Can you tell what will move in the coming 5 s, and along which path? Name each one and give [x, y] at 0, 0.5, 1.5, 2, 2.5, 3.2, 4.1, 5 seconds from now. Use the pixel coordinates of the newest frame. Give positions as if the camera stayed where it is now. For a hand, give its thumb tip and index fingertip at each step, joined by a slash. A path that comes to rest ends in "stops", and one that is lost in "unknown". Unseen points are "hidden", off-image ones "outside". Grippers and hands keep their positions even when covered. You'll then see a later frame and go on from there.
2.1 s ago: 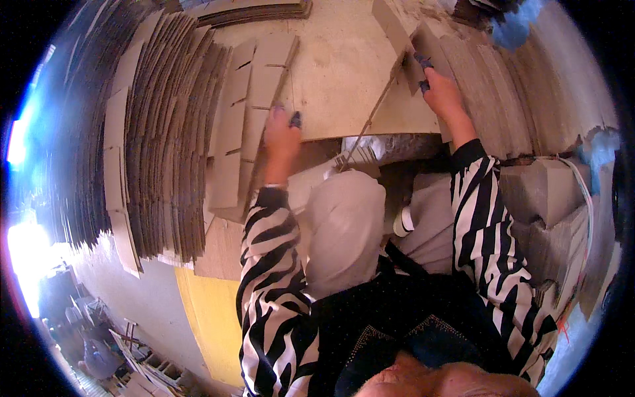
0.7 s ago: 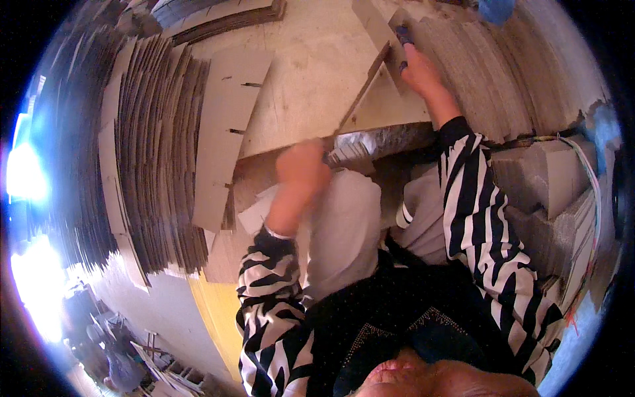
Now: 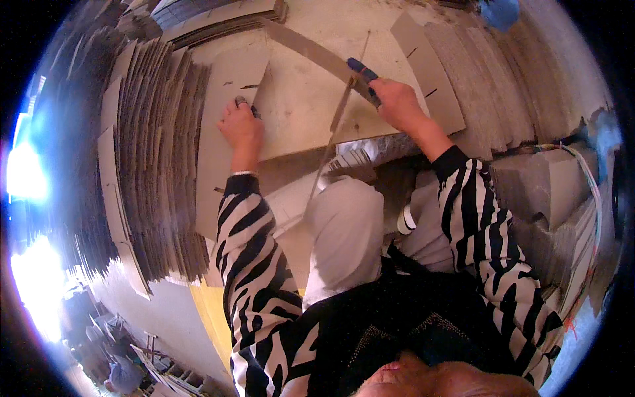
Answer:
short slotted cardboard strip: [322, 58] [298, 78] [315, 77] [342, 57] [351, 36] [344, 36] [344, 37] [355, 35]
long slotted cardboard strip: [332, 134] [321, 135] [325, 140] [330, 127] [347, 110] [328, 122] [326, 105] [341, 112]
long slotted cardboard strip: [224, 124] [287, 124] [280, 125] [291, 115] [310, 100] [287, 93] [282, 90] [287, 93]
short slotted cardboard strip: [429, 71] [429, 71] [429, 71] [429, 71] [427, 63] [318, 118] [295, 112] [312, 121]
left hand: [251, 117]/[243, 104] [275, 100]/[277, 97] [282, 86]/[278, 81] [252, 212]/[237, 193] [288, 141]/[281, 127] [259, 132]/[257, 125] [298, 158]/[299, 147] [265, 136]/[262, 127]
right hand: [382, 98]/[372, 87] [361, 107]/[349, 97] [372, 105]/[360, 95] [426, 89]/[432, 70] [463, 101]/[461, 79] [377, 132]/[361, 117] [359, 131]/[348, 123] [372, 147]/[362, 140]

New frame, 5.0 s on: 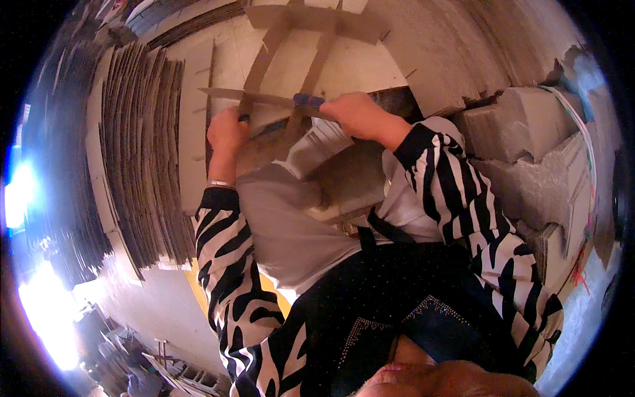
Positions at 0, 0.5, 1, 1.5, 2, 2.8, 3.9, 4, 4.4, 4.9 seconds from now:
short slotted cardboard strip: [316, 20] [311, 18] [289, 31] [295, 35] [315, 30] [325, 22] hidden hidden hidden hidden
long slotted cardboard strip: [306, 89] [307, 87] [291, 98] [288, 100] [306, 90] [320, 81] hidden hidden hidden hidden
long slotted cardboard strip: [254, 79] [254, 74] [244, 85] [240, 87] [253, 76] [272, 66] hidden hidden hidden hidden
short slotted cardboard strip: [278, 100] [284, 102] [262, 126] [263, 128] [274, 118] [277, 111] hidden hidden hidden hidden
short slotted cardboard strip: [409, 55] [409, 48] [272, 50] [271, 67] [286, 59] [305, 57] hidden hidden hidden hidden
short slotted cardboard strip: hidden hidden hidden hidden hidden hidden [413, 21] [414, 16] [301, 43] [292, 48]
long slotted cardboard strip: hidden hidden hidden hidden hidden hidden [191, 129] [191, 129] [191, 129] [205, 116]
left hand: [241, 122]/[238, 115] [245, 90]/[238, 84] [230, 110]/[227, 103] [228, 110]/[225, 105] [238, 103]/[232, 97] [228, 97]/[220, 92] [105, 196]/[92, 174] [107, 194]/[93, 173] [212, 110]/[197, 99] [213, 105]/[208, 99]
right hand: [340, 118]/[330, 113] [439, 77]/[443, 62] [312, 59]/[304, 43] [317, 81]/[305, 70] [333, 72]/[316, 61] [368, 38]/[363, 29] [441, 70]/[443, 58] [444, 67]/[445, 55] [352, 62]/[345, 52] [340, 73]/[331, 66]

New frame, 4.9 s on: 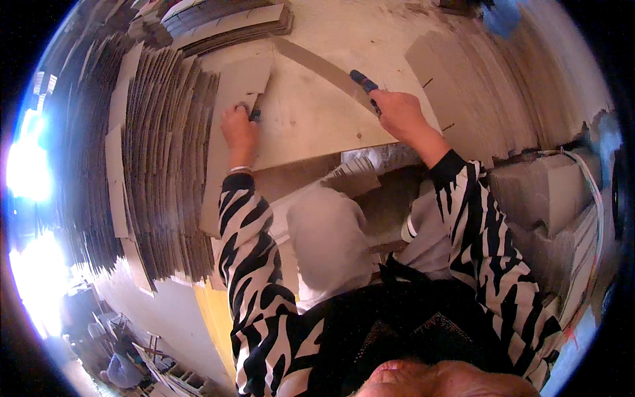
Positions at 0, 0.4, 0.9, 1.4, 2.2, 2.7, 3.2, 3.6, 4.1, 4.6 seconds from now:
short slotted cardboard strip: [335, 75] [321, 75] [324, 84] [303, 82] [310, 88] [334, 84] [342, 80] [347, 62] [365, 60] [370, 55]
long slotted cardboard strip: [236, 129] [326, 128] [327, 147] [324, 143] [330, 141] [347, 139] [342, 141] [334, 141] [338, 138] [322, 157]
long slotted cardboard strip: hidden [240, 133] [240, 133] [264, 116] [296, 127] [304, 123] [298, 126] [304, 124] [306, 123] [294, 133]
long slotted cardboard strip: hidden hidden hidden hidden hidden hidden [274, 134] [250, 128] [256, 150] [256, 150]
short slotted cardboard strip: hidden hidden hidden hidden [465, 103] [465, 103] [465, 103] [465, 103] [448, 103] [320, 151]
left hand: [245, 119]/[241, 113] [312, 112]/[314, 116] [288, 112]/[276, 103] [264, 120]/[260, 112] [280, 110]/[283, 119] [280, 109]/[288, 111] [280, 121]/[280, 112] [250, 146]/[247, 129] [285, 170]/[276, 154] [285, 146]/[279, 139]
right hand: [381, 108]/[372, 100] [362, 112]/[355, 106] [375, 115]/[364, 105] [363, 115]/[351, 103] [363, 119]/[351, 106] [377, 119]/[362, 104] [395, 108]/[382, 94] [394, 86]/[387, 73] [471, 119]/[473, 102] [362, 117]/[357, 99]

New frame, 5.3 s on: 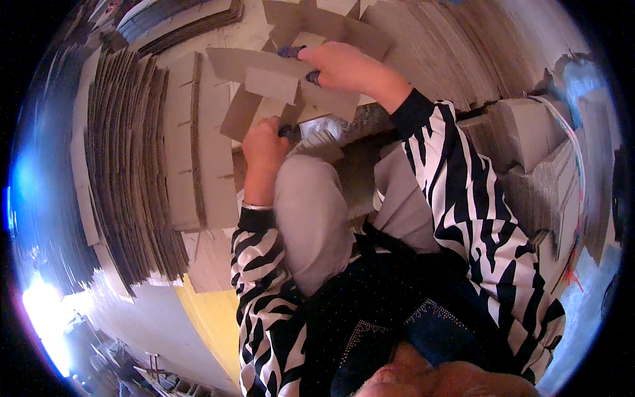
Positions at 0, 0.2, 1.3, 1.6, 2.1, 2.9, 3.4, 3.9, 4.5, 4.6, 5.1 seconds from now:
short slotted cardboard strip: [329, 23] [340, 23] [326, 23] [309, 31] [326, 26] [286, 11] [331, 42] [343, 40] [329, 37] [344, 34] [273, 34]
long slotted cardboard strip: [294, 107] [307, 112] [314, 105] [301, 110] [314, 92] [317, 103] [311, 107] [322, 99] [316, 102] [330, 98] [278, 139]
long slotted cardboard strip: [246, 102] [254, 107] [268, 81] [249, 85] [269, 71] [272, 79] [264, 83] [272, 78] [264, 86] [278, 79] [255, 92]
short slotted cardboard strip: [281, 77] [292, 76] [290, 94] [271, 104] [291, 102] [282, 113] [276, 122] [280, 116] [266, 128] [283, 116] hidden
short slotted cardboard strip: hidden hidden [406, 69] [406, 69] [421, 59] [323, 31] [319, 59] [316, 63] [306, 71] [325, 64] hidden
short slotted cardboard strip: hidden hidden hidden hidden hidden [364, 15] [346, 21] [335, 24] [389, 2] [385, 31] [332, 23]
left hand: [279, 137]/[277, 126] [287, 136]/[289, 124] [247, 117]/[245, 104] [236, 112]/[230, 94] [257, 91]/[248, 87] [247, 99]/[246, 95] [251, 100]/[247, 97] [249, 109]/[249, 99] [216, 124]/[209, 118] [250, 112]/[241, 107] [274, 94]/[260, 69]
right hand: [320, 75]/[308, 62] [330, 76]/[316, 65] [339, 114]/[326, 108] [359, 101]/[349, 87] [430, 76]/[432, 61] [349, 51]/[345, 36] [350, 88]/[337, 78] [373, 14]/[366, 6] [391, 9]/[386, 0] [378, 20]/[371, 15] [363, 38]/[356, 35]

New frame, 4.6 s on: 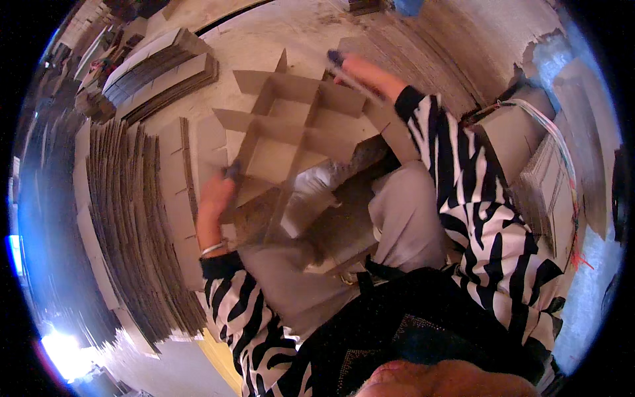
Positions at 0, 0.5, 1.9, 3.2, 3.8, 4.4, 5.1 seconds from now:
short slotted cardboard strip: [298, 89] [232, 107] hidden hidden hidden hidden hidden
long slotted cardboard strip: [299, 154] [260, 204] hidden hidden hidden hidden hidden
long slotted cardboard strip: [247, 146] [230, 166] hidden hidden hidden hidden hidden
long slotted cardboard strip: [210, 159] [210, 159] [240, 203] [251, 203] [247, 199] [254, 193] [266, 167]
short slotted cardboard strip: [337, 71] [284, 81] [254, 116] [228, 150] [209, 155] [227, 138] [261, 109]
long slotted cardboard strip: [177, 197] [177, 197] [177, 197] [177, 197] [201, 196] [217, 194] [238, 173]
short slotted cardboard strip: hidden hidden hidden hidden hidden [338, 120] [361, 107]
left hand: [229, 182]/[221, 177] [246, 164]/[229, 142] [256, 208]/[245, 196] [216, 179]/[204, 172] [197, 183]/[199, 181] [193, 181]/[192, 171] [223, 226]/[215, 211]
right hand: [327, 62]/[321, 58] [316, 87]/[310, 85] [309, 134]/[299, 126] [294, 154]/[281, 145] [279, 154]/[268, 152] [278, 144]/[266, 139] [393, 120]/[389, 101]

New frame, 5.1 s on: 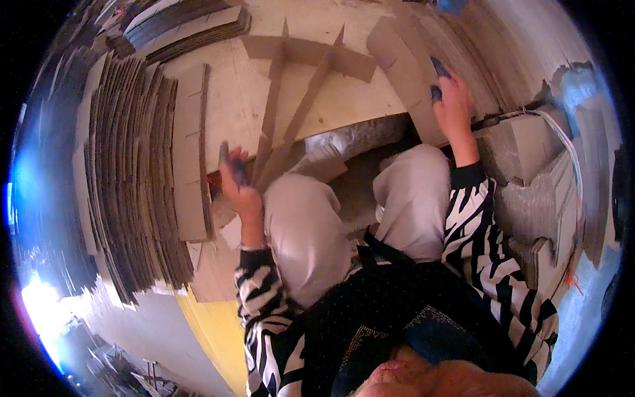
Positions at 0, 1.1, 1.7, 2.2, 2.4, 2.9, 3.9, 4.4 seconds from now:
short slotted cardboard strip: [310, 53] [314, 42] [314, 41] [320, 37] [313, 41] [318, 37] [311, 50] [317, 49]
long slotted cardboard strip: [269, 111] [255, 89] [255, 100] [258, 96] [252, 104] [261, 83] [249, 101] [256, 98]
short slotted cardboard strip: [409, 77] [265, 106] [262, 115] [276, 115] [271, 119] [287, 117] [267, 142] [273, 137]
short slotted cardboard strip: hidden [411, 87] [411, 87] [411, 87] [411, 87] [414, 82] [295, 65] [300, 58]
left hand: [241, 164]/[234, 147] [265, 153]/[261, 143] [283, 154]/[282, 144] [235, 140]/[230, 125] [234, 143]/[231, 129] [247, 96]/[236, 90] [242, 119]/[237, 117] [244, 116]/[239, 115]
right hand: [436, 99]/[436, 80] [316, 118]/[300, 107] [324, 131]/[306, 122] [329, 136]/[312, 128] [325, 136]/[311, 130] [432, 110]/[439, 92] [340, 86]/[328, 74] [334, 88]/[324, 76]

